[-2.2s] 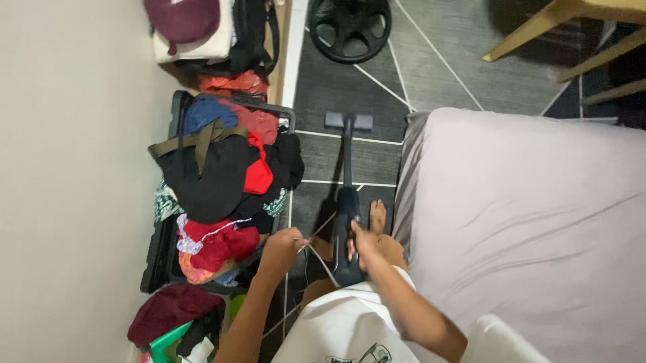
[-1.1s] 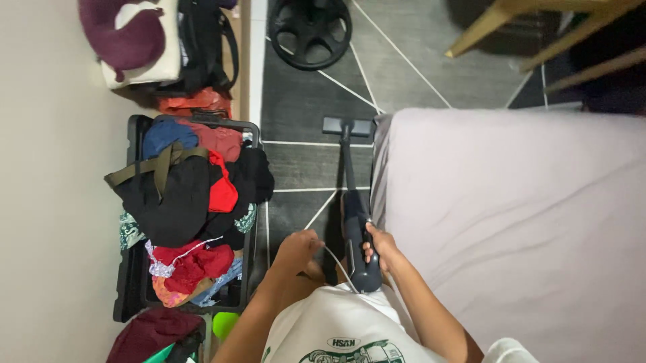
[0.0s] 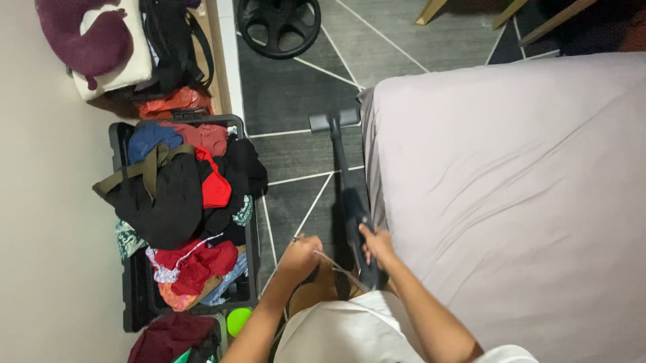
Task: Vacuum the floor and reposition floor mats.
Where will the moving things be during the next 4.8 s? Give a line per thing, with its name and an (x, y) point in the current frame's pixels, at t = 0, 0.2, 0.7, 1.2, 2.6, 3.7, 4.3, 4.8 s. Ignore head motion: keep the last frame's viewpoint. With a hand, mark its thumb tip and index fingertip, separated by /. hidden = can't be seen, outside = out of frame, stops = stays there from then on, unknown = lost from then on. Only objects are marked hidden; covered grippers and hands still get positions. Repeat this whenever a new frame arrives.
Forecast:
black stick vacuum cleaner: (352, 206) (355, 173) (344, 198) (322, 236) (322, 289) (310, 305) outside (330, 316)
gray vacuum power cord: (336, 265) (343, 247) (301, 262) (307, 318) (305, 351) outside outside outside
left hand: (318, 254)/(318, 249) (336, 270)/(324, 257) (253, 248)/(252, 245) (275, 326)/(279, 323) outside outside outside outside
right hand: (360, 226)/(362, 233) (363, 187)/(366, 197) (358, 207)/(361, 218) (332, 242)/(336, 238) (338, 286)/(340, 300) (323, 301)/(323, 316) outside (347, 327)/(347, 330)

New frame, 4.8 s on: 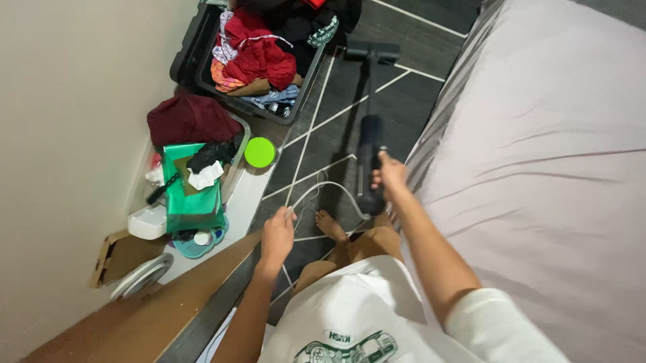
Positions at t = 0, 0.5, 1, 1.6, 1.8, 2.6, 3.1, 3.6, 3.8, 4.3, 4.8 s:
black stick vacuum cleaner: (370, 136) (386, 206) (392, 172) (409, 186) (400, 195) (388, 210) (410, 166) (392, 207) (401, 198) (405, 185) (342, 236)
gray vacuum power cord: (323, 184) (345, 214) (353, 193) (368, 192) (361, 196) (324, 212) (353, 182) (367, 209) (369, 210) (349, 223) (316, 265)
left hand: (289, 213)/(291, 217) (317, 203)/(314, 209) (323, 202)/(321, 207) (337, 173)/(331, 178) (336, 180)/(331, 183) (303, 171)/(306, 167) (309, 165)/(313, 165) (343, 187)/(344, 186) (335, 191)/(340, 193) (302, 218)/(306, 215) (283, 251)/(288, 245)
right hand: (382, 154)/(377, 162) (401, 233)/(396, 241) (399, 190)/(393, 199) (423, 209)/(416, 221) (413, 219)/(408, 226) (396, 235)/(392, 247) (420, 179)/(416, 190) (400, 234)/(392, 244) (404, 224)/(403, 236) (419, 216)/(420, 224) (350, 275)/(351, 281)

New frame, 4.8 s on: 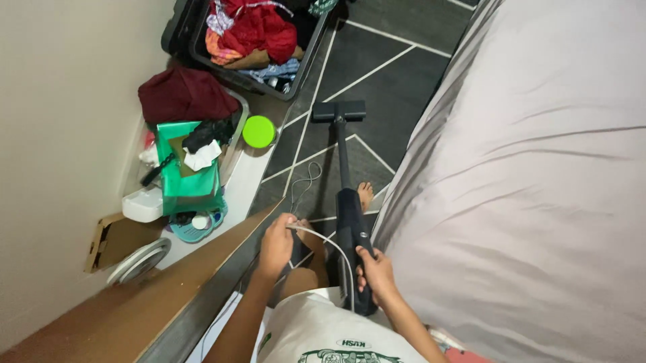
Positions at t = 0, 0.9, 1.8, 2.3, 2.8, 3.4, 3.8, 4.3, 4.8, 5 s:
black stick vacuum cleaner: (349, 209) (343, 128) (332, 217) (342, 142) (344, 165) (344, 228) (354, 235) (355, 248) (333, 280) (356, 245)
gray vacuum power cord: (323, 238) (307, 174) (307, 241) (299, 190) (306, 205) (292, 244) (296, 251) (294, 268) (283, 273) (293, 252)
left hand: (288, 224)/(293, 218) (283, 224)/(285, 226) (275, 249)/(278, 247) (265, 233)/(266, 230) (260, 227)/(267, 222) (253, 252)/(252, 253) (254, 249)/(253, 258) (251, 259)/(246, 270) (256, 265)/(248, 274) (258, 255)/(252, 266)
right hand: (359, 248)/(360, 255) (347, 135)/(345, 148) (332, 240)/(333, 248) (344, 156)/(347, 162) (344, 187)/(344, 192) (348, 246)/(348, 254) (363, 245)/(363, 256) (360, 263)/(357, 271) (330, 308)/(327, 314) (357, 269)/(351, 278)

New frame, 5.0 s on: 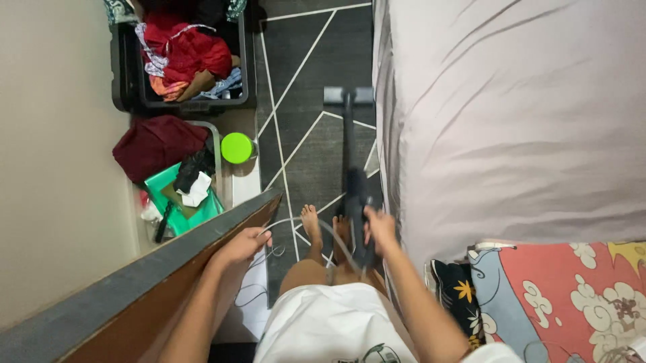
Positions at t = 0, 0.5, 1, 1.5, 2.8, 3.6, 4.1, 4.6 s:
black stick vacuum cleaner: (355, 188) (372, 199) (370, 175) (371, 231) (330, 239) (301, 224) (309, 254) (312, 251)
gray vacuum power cord: (301, 219) (310, 243) (320, 219) (314, 265) (300, 282) (285, 244) (287, 274) (288, 272)
left hand: (270, 235)/(269, 247) (283, 228)/(280, 236) (281, 221)/(279, 224) (293, 237)/(286, 241) (267, 276)/(262, 273) (259, 261)/(254, 262) stops
right hand: (366, 208)/(366, 219) (386, 229)/(386, 241) (376, 198)/(377, 206) (384, 258)/(384, 273) (345, 266)/(354, 272) (307, 245)/(313, 251) (317, 283)/(325, 284) (318, 278)/(324, 283)

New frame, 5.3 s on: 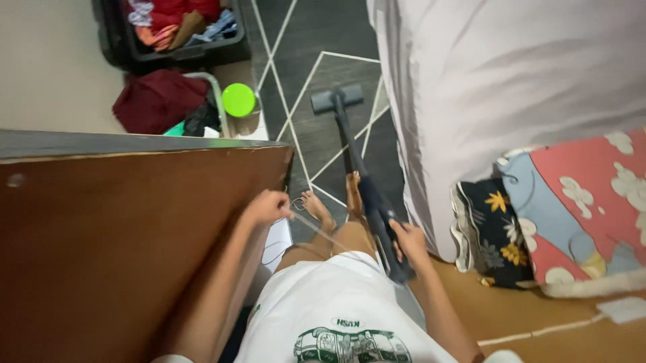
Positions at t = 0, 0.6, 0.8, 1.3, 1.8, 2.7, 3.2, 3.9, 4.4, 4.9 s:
black stick vacuum cleaner: (372, 197) (386, 201) (394, 237) (391, 253) (387, 286) (375, 242) (355, 206) (362, 293) (379, 287) (387, 317)
gray vacuum power cord: (319, 231) (335, 243) (340, 273) (339, 286) (326, 313) (334, 271) (323, 239) (313, 301) (335, 297) (335, 326)
left hand: (291, 210)/(284, 208) (292, 229)/(285, 224) (316, 256)/(311, 247) (307, 273)/(305, 265) (304, 292)/(302, 284) (294, 246)/(294, 244) (275, 235)/(274, 233) (279, 273)/(279, 271) (315, 273)/(313, 267) (315, 292)/(317, 288)
right hand: (391, 222)/(390, 233) (397, 219)/(396, 231) (402, 266)/(401, 278) (395, 276)/(393, 285) (390, 320)/(392, 324) (385, 274)/(389, 276) (355, 228)/(361, 230) (369, 331)/(369, 335) (378, 316)/(375, 324) (389, 349)/(385, 362)

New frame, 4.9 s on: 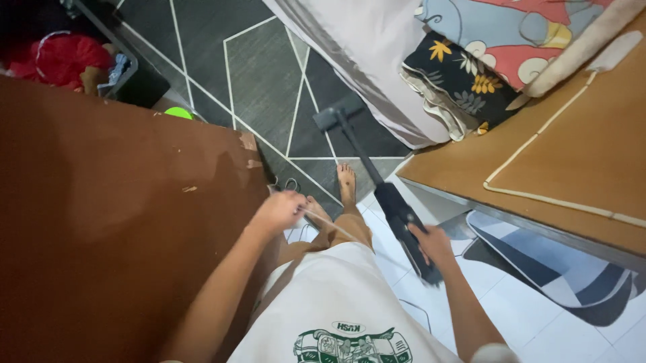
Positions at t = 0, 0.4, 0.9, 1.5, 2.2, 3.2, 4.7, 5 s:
black stick vacuum cleaner: (392, 203) (393, 192) (412, 241) (394, 264) (378, 251) (357, 230) (384, 264) (402, 258)
gray vacuum power cord: (338, 230) (349, 223) (366, 240) (362, 262) (375, 227) (366, 209) (362, 245) (359, 256)
left hand: (301, 212)/(301, 207) (309, 212)/(304, 208) (333, 204)/(331, 200) (341, 216)/(341, 214) (344, 204)/(339, 202) (330, 205)/(323, 204) (325, 225)/(321, 224) (322, 228)/(318, 225)
right hand: (408, 227)/(415, 242) (403, 215)/(408, 219) (423, 266)/(423, 275) (402, 292)/(399, 307) (387, 277)/(379, 286) (364, 253)/(355, 261) (390, 283)/(386, 298) (407, 282)/(411, 293)

